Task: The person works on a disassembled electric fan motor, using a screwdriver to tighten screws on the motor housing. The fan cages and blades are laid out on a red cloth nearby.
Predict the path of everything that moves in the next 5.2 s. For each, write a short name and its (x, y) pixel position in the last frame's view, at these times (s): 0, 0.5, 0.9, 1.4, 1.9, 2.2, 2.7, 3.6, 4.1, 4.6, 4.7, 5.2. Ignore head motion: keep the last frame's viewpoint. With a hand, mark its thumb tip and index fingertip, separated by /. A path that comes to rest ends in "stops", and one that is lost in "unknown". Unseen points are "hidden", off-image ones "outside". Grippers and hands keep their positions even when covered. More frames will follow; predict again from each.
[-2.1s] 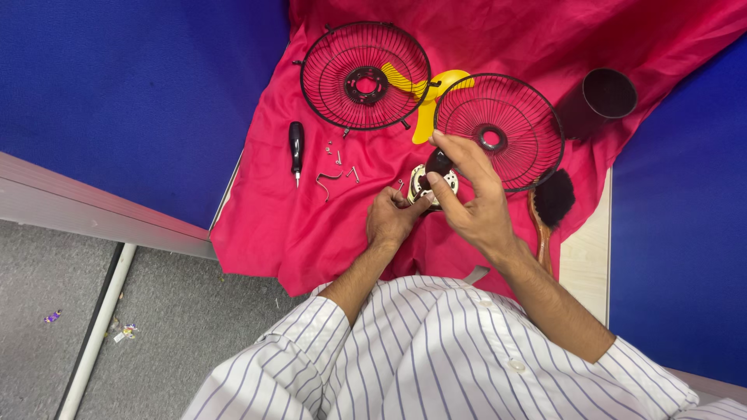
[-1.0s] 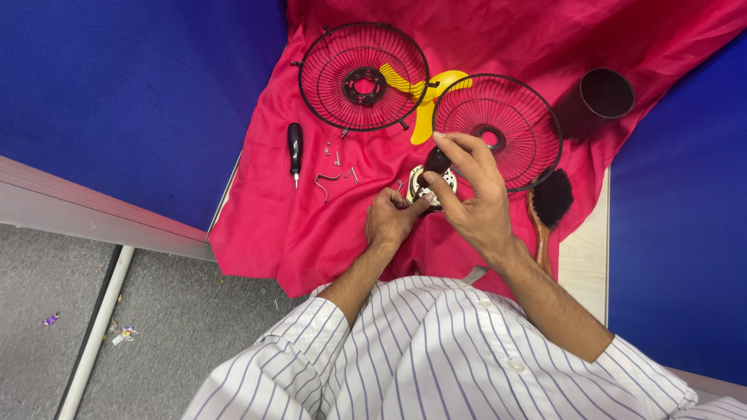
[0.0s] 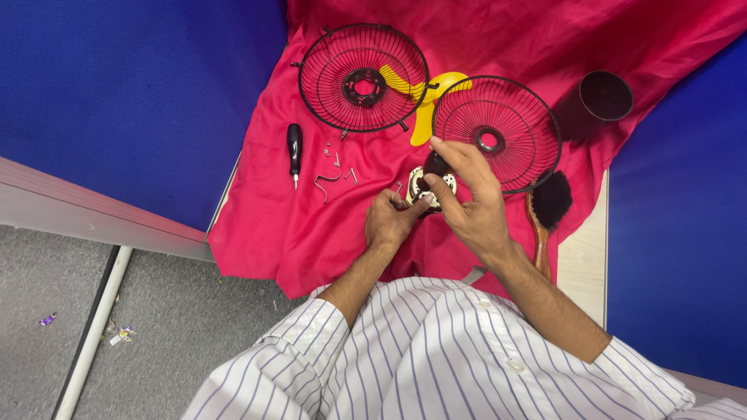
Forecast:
right hand: (429, 180)/(435, 139) (428, 182)/(437, 141) (432, 179)/(438, 136) (435, 176)/(437, 137) (423, 182)/(430, 146) (421, 186)/(425, 151) (422, 187)/(431, 144) (436, 178)/(439, 136) (421, 187)/(427, 145) (426, 180)/(435, 140) (442, 175)/(447, 136) (430, 176)/(432, 140)

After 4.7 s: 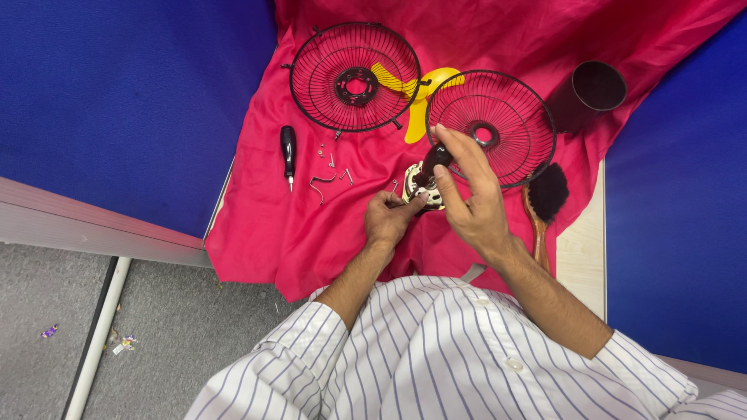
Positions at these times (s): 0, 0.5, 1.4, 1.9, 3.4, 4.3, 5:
right hand: (438, 172)/(441, 133) (426, 174)/(427, 137) (418, 178)/(424, 142) (439, 173)/(435, 139) (438, 171)/(442, 133) (426, 175)/(427, 138) (433, 180)/(433, 142)

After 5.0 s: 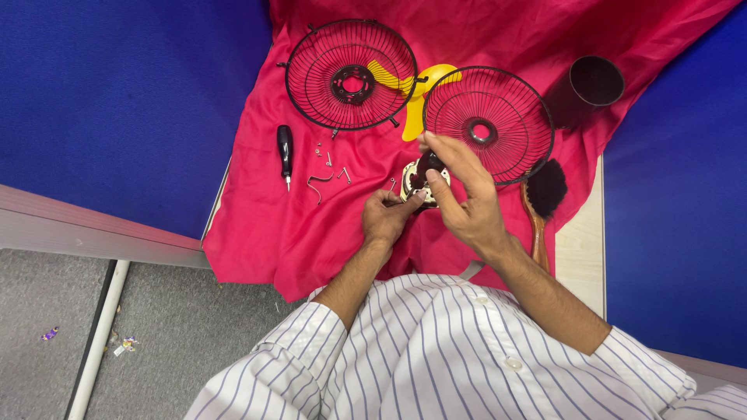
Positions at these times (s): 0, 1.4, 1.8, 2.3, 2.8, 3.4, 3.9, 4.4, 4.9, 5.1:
right hand: (431, 179)/(430, 141) (422, 175)/(428, 137) (416, 179)/(425, 138) (422, 171)/(430, 126) (430, 175)/(433, 128) (425, 174)/(439, 125) (426, 177)/(432, 129) (430, 174)/(436, 128) (433, 177)/(437, 126) (421, 184)/(426, 136)

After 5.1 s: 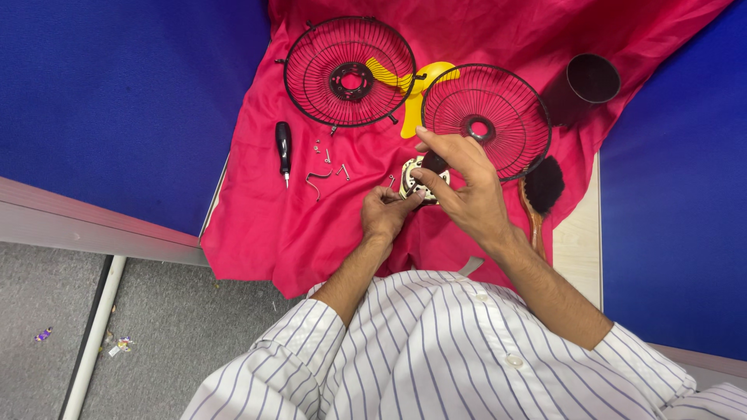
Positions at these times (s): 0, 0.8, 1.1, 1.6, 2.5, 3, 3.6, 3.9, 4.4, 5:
black-handled screwdriver: (433, 163) (425, 167) (422, 166) (419, 168) (434, 170) (427, 177) (422, 177) (432, 170) (429, 180) (424, 180)
right hand: (416, 177)/(421, 129) (414, 180)/(404, 139) (404, 179)/(401, 141) (416, 186)/(394, 143) (406, 155)/(406, 176) (405, 144)/(424, 189) (437, 129)/(425, 173) (450, 119)/(434, 163) (404, 165)/(372, 151) (402, 141)/(429, 182)

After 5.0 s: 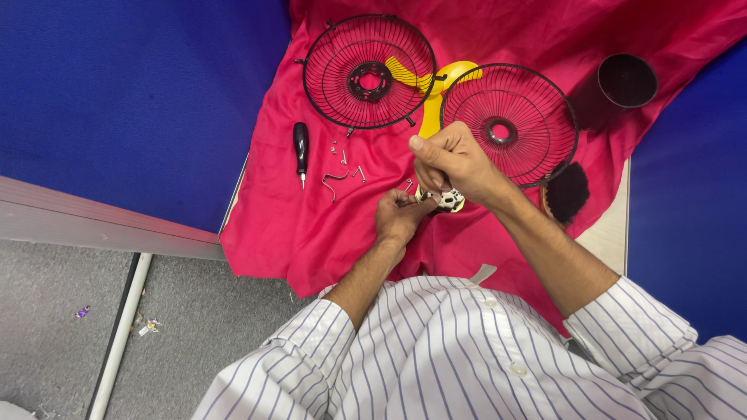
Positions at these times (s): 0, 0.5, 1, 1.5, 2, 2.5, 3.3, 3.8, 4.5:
black-handled screwdriver: (440, 181) (442, 176) (437, 176) (445, 174) (437, 169) (431, 174) (442, 177) (510, 182) (496, 189)
left hand: (436, 199)/(413, 203) (435, 198)/(408, 203) (435, 197)/(411, 201) (436, 199)/(414, 204) (436, 196)/(413, 200) (434, 198)/(410, 203) (437, 197)/(414, 200) (435, 197)/(413, 195) (417, 185)/(402, 188)
right hand: (418, 141)/(445, 183) (449, 114)/(452, 168) (446, 132)/(438, 157) (430, 158)/(410, 102) (429, 157)/(410, 170) (427, 142)/(421, 155) (454, 138)/(440, 148) (537, 148)/(519, 156) (468, 182)/(457, 174)

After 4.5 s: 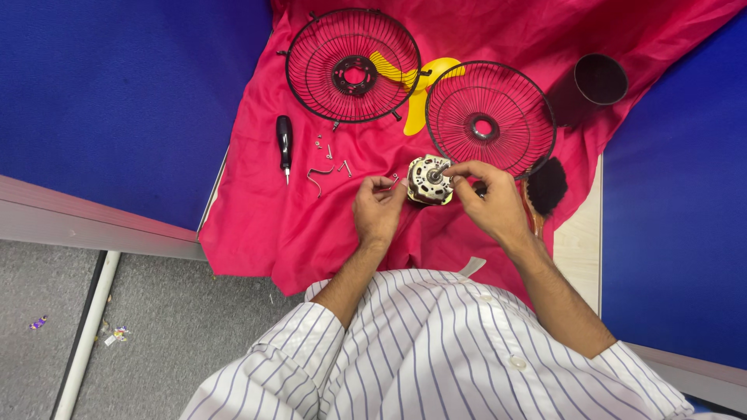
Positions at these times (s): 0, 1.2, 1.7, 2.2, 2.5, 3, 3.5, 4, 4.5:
long silver screw: (347, 168) (341, 162) (347, 166) (349, 173) (349, 173) (370, 169) (427, 167) (441, 165) (436, 166)
left hand: (405, 181)/(389, 184) (343, 175)/(338, 166) (344, 175)/(341, 169) (345, 175)/(340, 175) (347, 178)/(342, 175) (365, 169)/(363, 166) (429, 181)/(432, 169) (415, 176)/(417, 164) (398, 179)/(393, 168)
right hand: (457, 178)/(446, 170) (458, 173)/(450, 166) (460, 174)/(451, 166) (463, 173)/(453, 163) (467, 174)/(457, 163) (469, 165)/(460, 155) (434, 169)/(436, 154) (444, 167)/(445, 155) (442, 164)/(441, 154)

